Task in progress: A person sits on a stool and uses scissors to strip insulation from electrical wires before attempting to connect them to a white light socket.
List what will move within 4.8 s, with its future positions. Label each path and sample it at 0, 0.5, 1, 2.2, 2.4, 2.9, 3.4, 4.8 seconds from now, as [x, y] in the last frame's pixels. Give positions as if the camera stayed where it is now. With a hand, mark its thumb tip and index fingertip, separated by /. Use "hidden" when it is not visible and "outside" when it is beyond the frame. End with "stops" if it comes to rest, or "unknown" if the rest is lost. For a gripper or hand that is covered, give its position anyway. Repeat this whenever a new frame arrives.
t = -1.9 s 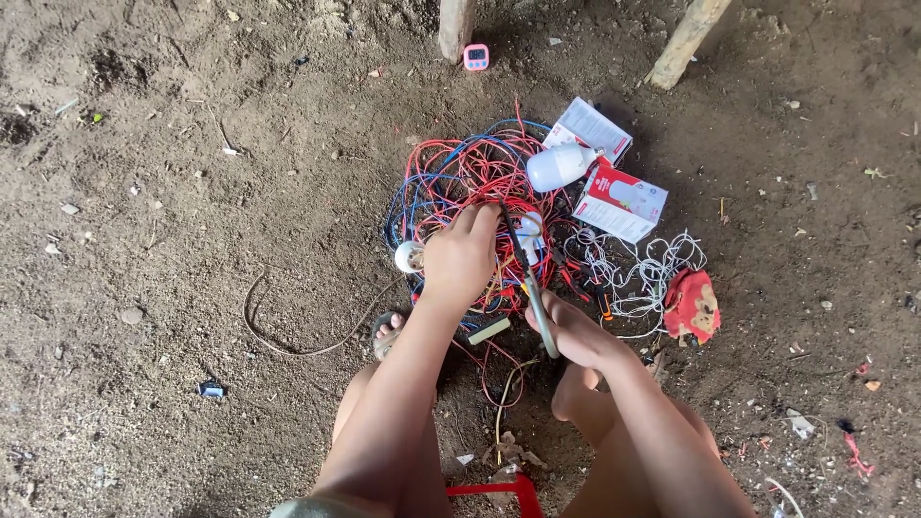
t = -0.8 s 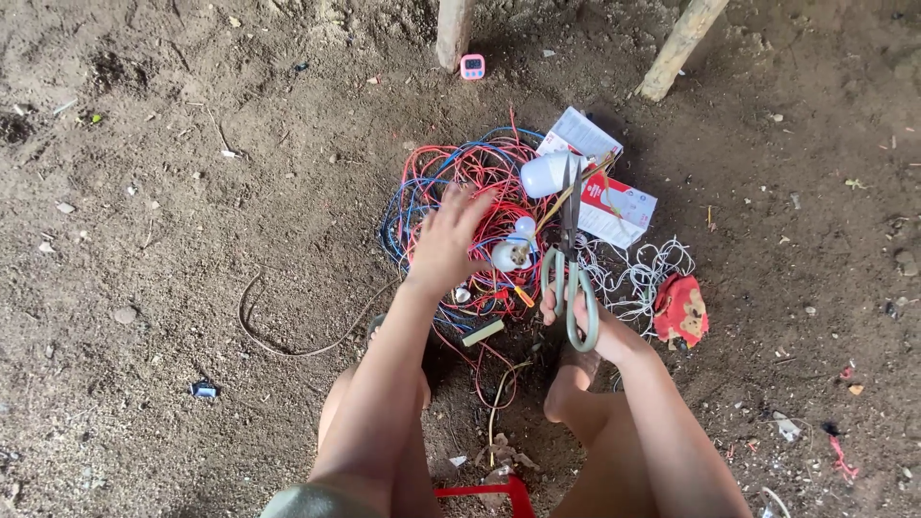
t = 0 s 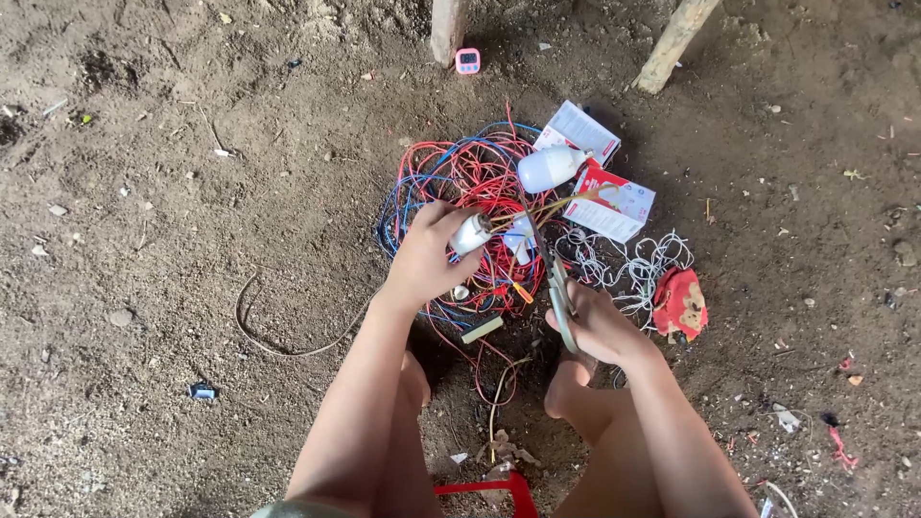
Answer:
large scissors with pale green handles: [550, 269] [534, 283] [525, 286] [522, 282] [520, 279] [521, 278] [519, 278] [508, 279]
left hand: [477, 252]/[477, 213] [475, 241]/[481, 207] [480, 241]/[487, 205] [476, 239]/[485, 203] [476, 239]/[485, 203] [495, 234]/[480, 203] [492, 228]/[484, 201] [481, 237]/[478, 211]
right hand: [545, 322]/[562, 314] [533, 322]/[533, 323] [528, 317]/[525, 329] [530, 310]/[526, 328] [529, 306]/[521, 331] [520, 316]/[526, 319] [524, 315]/[522, 324] [514, 314]/[519, 332]

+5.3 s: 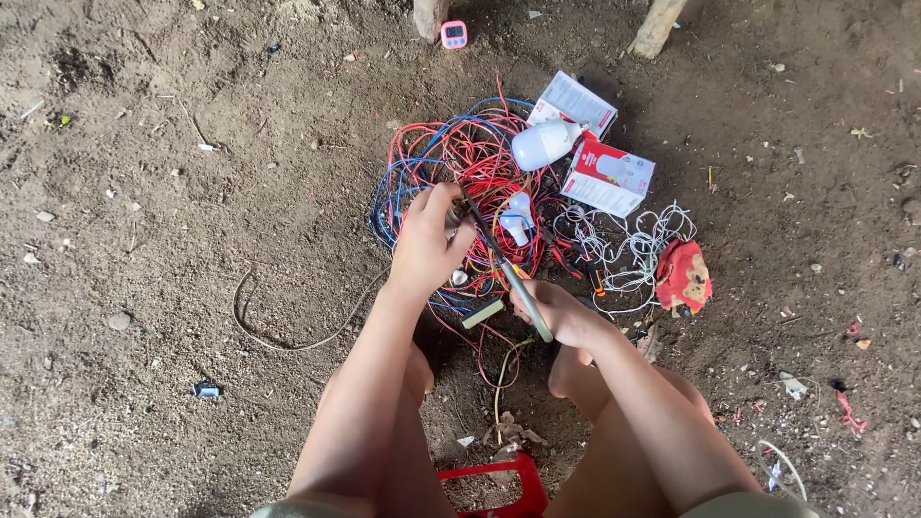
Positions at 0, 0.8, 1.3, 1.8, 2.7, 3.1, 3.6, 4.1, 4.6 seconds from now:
left hand: [467, 219]/[463, 195] [466, 220]/[461, 195] [466, 219]/[461, 197] [463, 220]/[457, 196] [463, 222]/[451, 197] [462, 220]/[454, 195] [463, 219]/[457, 195] [466, 223]/[453, 196] [461, 237]/[452, 190]

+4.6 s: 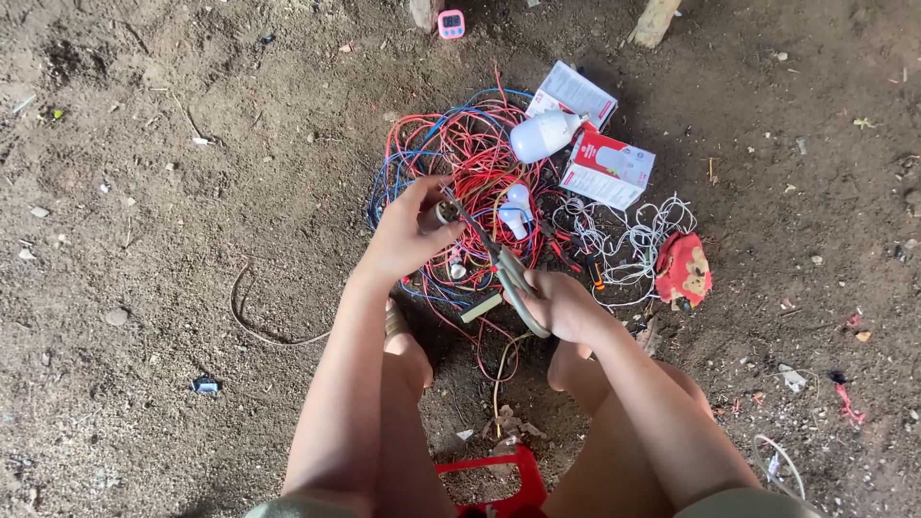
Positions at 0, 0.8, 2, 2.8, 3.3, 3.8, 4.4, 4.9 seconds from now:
large scissors with pale green handles: [499, 258] [503, 285] [508, 290] [506, 290] [512, 281] [515, 283] [516, 283] [514, 271]
white light socket with wire leads: [439, 214] [437, 248] [440, 252] [437, 252] [439, 239] [442, 240] [440, 238] [447, 229]
left hand: [457, 231]/[447, 183] [459, 276]/[484, 202] [459, 282]/[486, 217] [458, 300]/[467, 196] [465, 255]/[475, 220] [465, 263]/[481, 198] [465, 261]/[478, 210] [466, 251]/[468, 213]
right hand: [508, 293]/[524, 310] [517, 319]/[529, 330] [523, 324]/[533, 335] [523, 334]/[526, 336] [521, 325]/[532, 324] [523, 331]/[521, 320] [524, 326]/[533, 325] [524, 313]/[531, 315]

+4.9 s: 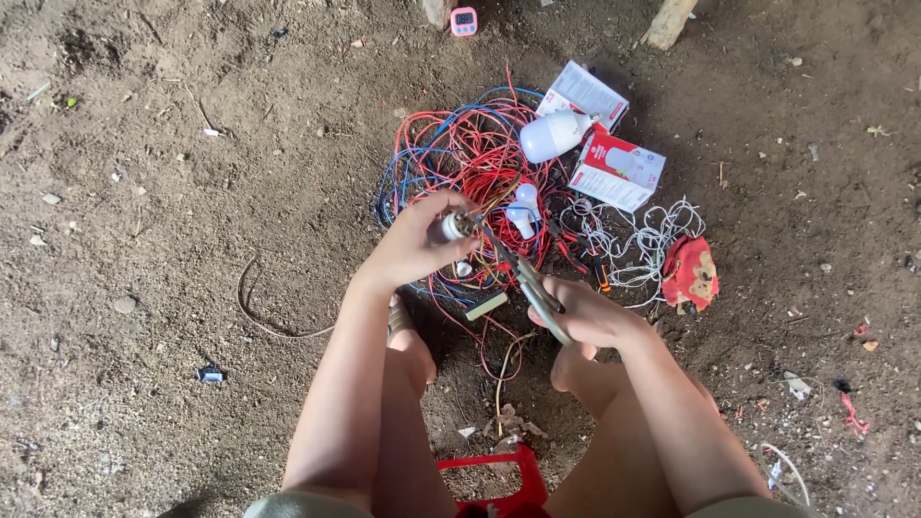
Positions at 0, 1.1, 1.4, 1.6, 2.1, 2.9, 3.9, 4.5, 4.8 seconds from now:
large scissors with pale green handles: [521, 270] [527, 263] [528, 262] [528, 259] [527, 258] [525, 258] [524, 305] stops
white light socket with wire leads: [456, 226] [471, 210] [468, 211] [466, 209] [465, 209] [461, 211] [441, 279] stops
left hand: [475, 248]/[478, 211] [497, 217]/[478, 185] [494, 218]/[473, 184] [493, 220]/[472, 185] [492, 217]/[469, 183] [492, 219]/[466, 185] [452, 285]/[499, 228] [453, 291]/[492, 235] [453, 291]/[489, 236]
right hand: [530, 313]/[537, 315] [530, 302]/[532, 308] [533, 296]/[531, 307] [530, 289]/[533, 302] [534, 291]/[530, 299] [527, 289]/[545, 306] [540, 338]/[553, 348] [530, 339]/[545, 356] [530, 332]/[550, 349]

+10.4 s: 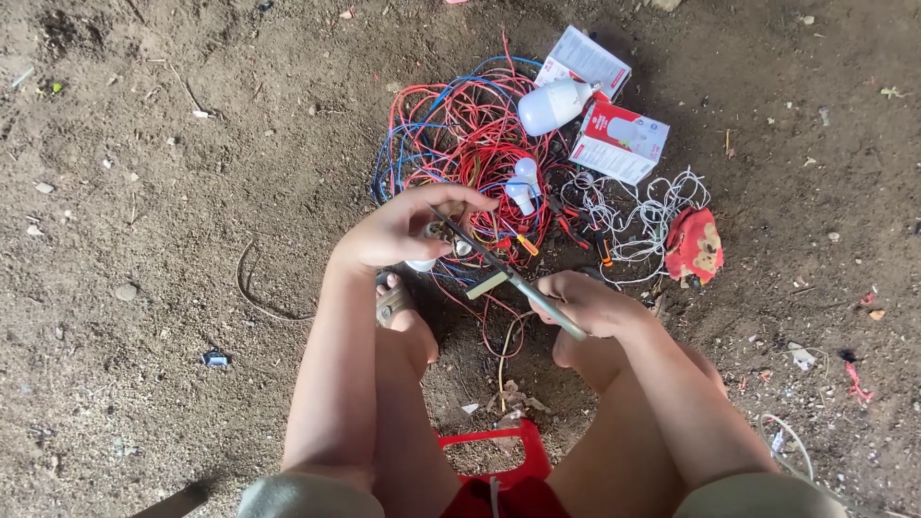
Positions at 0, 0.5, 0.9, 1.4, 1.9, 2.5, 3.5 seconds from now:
large scissors with pale green handles: [511, 275] [506, 278] [507, 282] [499, 281] [536, 281] [604, 211] [607, 242]
white light socket with wire leads: [426, 252] [422, 252] [422, 255] [417, 256] [438, 247] [487, 214] [515, 192]
left hand: [451, 253]/[488, 202] [450, 251]/[488, 203] [447, 254]/[485, 205] [445, 252]/[484, 202] [465, 247]/[502, 176] [510, 209]/[515, 142] [528, 172]/[501, 157]
right hand: [525, 310]/[548, 323] [514, 309]/[550, 329] [512, 313]/[543, 329] [514, 320]/[539, 335] [537, 325]/[546, 326] [585, 256]/[584, 260] [603, 255]/[610, 273]

